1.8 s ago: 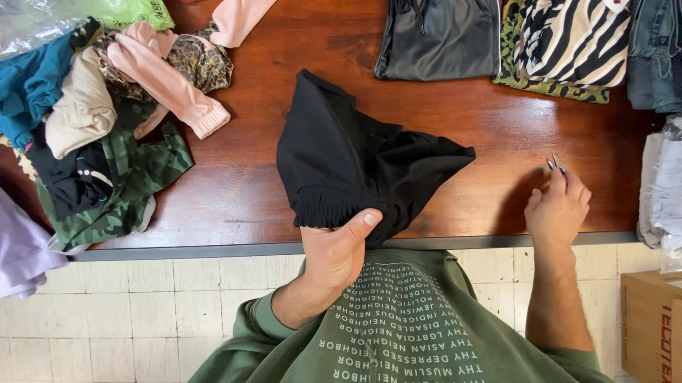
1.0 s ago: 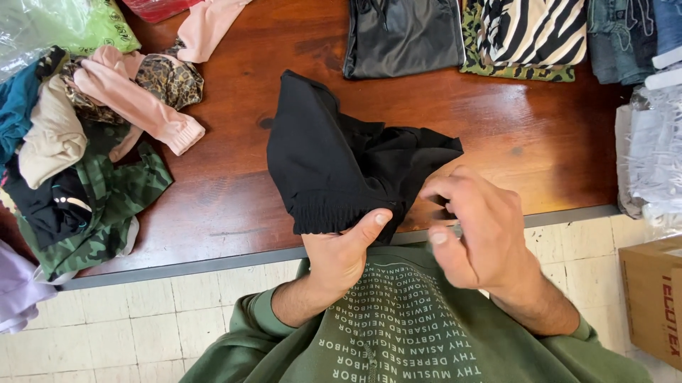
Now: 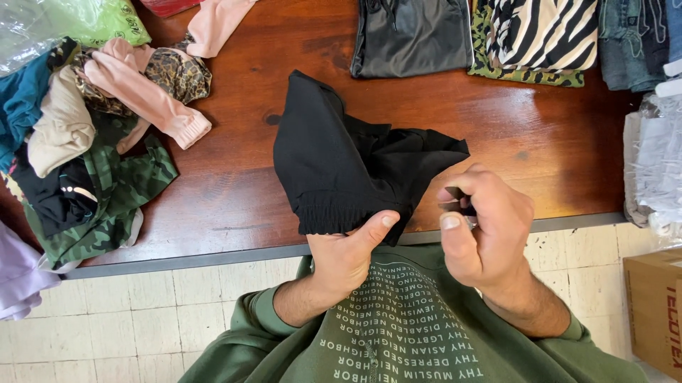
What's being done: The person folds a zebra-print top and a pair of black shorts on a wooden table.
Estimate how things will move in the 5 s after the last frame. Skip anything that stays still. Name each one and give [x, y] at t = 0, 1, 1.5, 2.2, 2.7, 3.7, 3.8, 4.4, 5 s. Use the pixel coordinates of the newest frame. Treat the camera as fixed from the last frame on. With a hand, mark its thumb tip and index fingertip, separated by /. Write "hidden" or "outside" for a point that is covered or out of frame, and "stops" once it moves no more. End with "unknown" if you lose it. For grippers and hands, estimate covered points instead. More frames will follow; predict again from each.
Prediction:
black shorts: [354, 160] [324, 168] [334, 177] [399, 157] [389, 171] [384, 149] [383, 151] [383, 174] [377, 182]
blue thread snips: [460, 206] [515, 162] stops
left hand: [353, 213]/[342, 196] [253, 232]/[242, 242] [386, 150]/[398, 141] [346, 84]/[329, 104] [325, 124]/[326, 116] [293, 101]/[289, 132] [292, 113]/[292, 132] [298, 156]/[309, 151] [327, 176]/[329, 161]
right hand: [448, 212]/[440, 198] [432, 162]/[436, 142] [439, 185]/[434, 162] [553, 137]/[534, 137] [512, 170]/[513, 144] [542, 136]/[538, 185] [541, 139]/[539, 194] [515, 176]/[506, 198] [500, 203]/[475, 205]

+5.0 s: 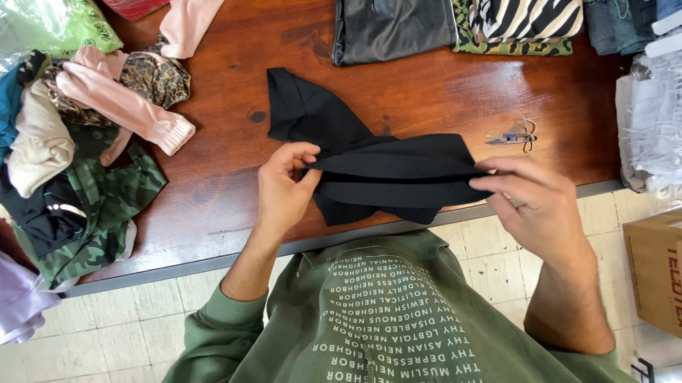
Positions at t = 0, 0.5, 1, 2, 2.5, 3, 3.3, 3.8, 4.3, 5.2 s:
black shorts: [373, 170] [378, 183] [386, 184] [381, 184] [387, 179] [338, 163] [353, 172] [368, 176] stops
blue thread snips: [511, 138] [511, 138] [511, 138] [511, 138] [511, 138] [511, 138] [511, 138] [511, 138] [511, 138] [462, 157]
left hand: [321, 170]/[321, 153] [332, 222]/[338, 193] [303, 194]/[318, 200] [293, 215]/[306, 226] [295, 194]/[298, 218] [346, 183]/[348, 205] [330, 189]/[343, 211] [335, 185]/[357, 191] [363, 193]/[357, 204] [365, 193]/[367, 203]
right hand: [500, 180]/[475, 185] [470, 204]/[477, 201] [511, 204]/[520, 206] [516, 207]/[523, 218] [523, 185]/[543, 212] [371, 215]/[392, 190] [406, 188]/[397, 187] [411, 196]/[403, 200] [446, 176]/[449, 159] [464, 160]/[457, 143]

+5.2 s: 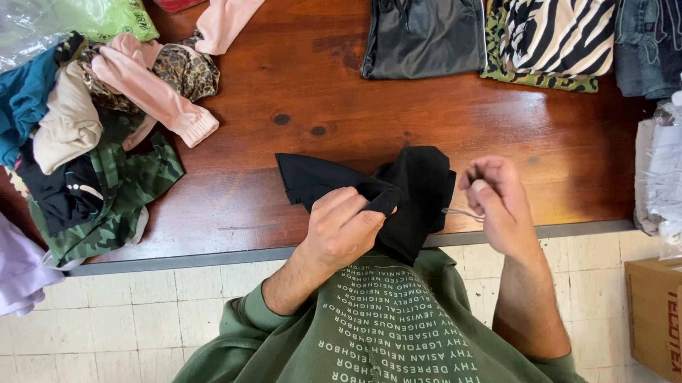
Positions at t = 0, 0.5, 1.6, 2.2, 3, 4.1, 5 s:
black shorts: [389, 191] [384, 193] [379, 192] [395, 193] [402, 188] [360, 205] [377, 204]
blue thread snips: [477, 183] [419, 220] [443, 212] [496, 184] [496, 193] [483, 234] [486, 237]
left hand: [383, 210]/[382, 219] [383, 218]/[387, 235] [400, 235]/[418, 218] [396, 230]/[386, 221] [374, 185]/[372, 184] [278, 182]/[297, 180] [301, 191]/[302, 166]
right hand: [478, 186]/[473, 168] [414, 230]/[414, 214] [407, 223]/[430, 195] [463, 172]/[470, 173] [473, 186]/[476, 176] [449, 212]/[483, 187] [453, 210]/[483, 191]

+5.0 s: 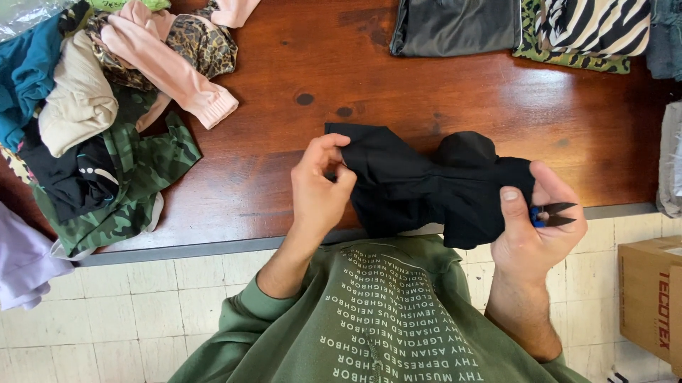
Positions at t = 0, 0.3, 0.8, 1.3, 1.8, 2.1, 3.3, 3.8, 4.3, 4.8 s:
black shorts: [426, 183] [442, 187] [441, 183] [442, 175] [458, 156] [454, 155] [449, 144] [446, 148] [398, 147] [397, 176]
blue thread snips: [547, 215] [556, 215] [555, 201] [553, 200] [607, 150] [602, 119] [607, 136] [602, 151] [592, 151] [592, 151]
left hand: [342, 170]/[347, 143] [382, 180]/[362, 160] [349, 167]/[343, 138] [401, 177]/[369, 164] [386, 136]/[371, 82] [396, 155]/[388, 104] [321, 108]/[321, 103] [364, 183]/[351, 174] [326, 195]/[306, 167] [338, 223]/[330, 213]
right hand: [507, 188]/[539, 168] [515, 188]/[548, 167] [514, 183]/[543, 153] [513, 189]/[548, 138] [569, 139]/[606, 94] [577, 107]/[591, 87] [589, 135]/[595, 127] [587, 153]/[613, 137] [448, 189]/[468, 168] [418, 206]/[423, 206]

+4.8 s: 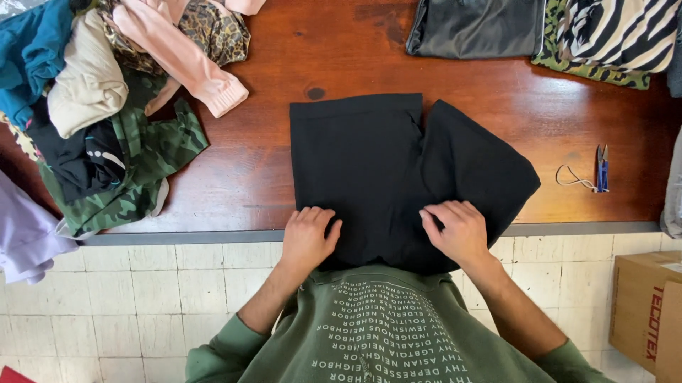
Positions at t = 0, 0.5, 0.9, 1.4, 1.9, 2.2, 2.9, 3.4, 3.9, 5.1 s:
black shorts: [403, 181] [397, 183] [398, 167] [399, 144] [408, 159] [421, 175] [422, 183] [422, 187] [417, 185] [415, 187]
left hand: [340, 222]/[333, 212] [313, 116]/[313, 105] [298, 89]/[300, 85] [287, 84]/[289, 93] [298, 153]/[307, 162] [307, 199]/[313, 201] [346, 210]/[340, 190] [323, 214]/[306, 210] [295, 193]/[280, 213] [296, 194]/[290, 188]
right hand: [422, 212]/[426, 212] [407, 107]/[405, 99] [412, 81]/[410, 75] [435, 61]/[430, 61] [478, 158]/[478, 174] [464, 214]/[458, 219] [431, 219]/[433, 214] [448, 218]/[451, 211] [475, 198]/[476, 213] [464, 199]/[473, 194]

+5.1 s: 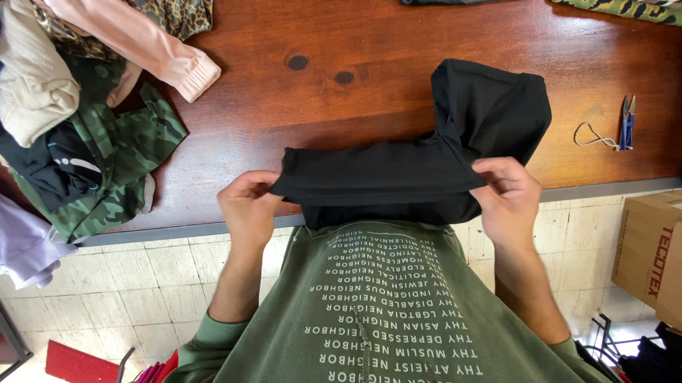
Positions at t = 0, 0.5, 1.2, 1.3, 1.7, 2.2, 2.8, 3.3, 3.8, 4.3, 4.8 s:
black shorts: [416, 165] [414, 174] [413, 169] [412, 169] [404, 155] [399, 149] [398, 144] [398, 139] [391, 139] [391, 139] [396, 151]
left hand: [287, 182]/[279, 177] [276, 170]/[287, 170] [289, 182]/[281, 174] [282, 180]/[279, 175] [270, 104]/[236, 132] [240, 99]/[205, 101] [272, 73]/[260, 64] [272, 97]/[270, 64] [269, 91]/[266, 69] [267, 85]/[264, 85] [300, 75]/[276, 65]
right hand: [470, 174]/[479, 169] [493, 175]/[479, 182] [491, 168]/[499, 159] [492, 164]/[504, 160] [524, 89]/[547, 72] [521, 65]/[520, 39] [476, 54]/[457, 50] [478, 44]/[475, 19] [459, 52]/[467, 25] [468, 32]/[467, 32] [471, 34]/[460, 67]

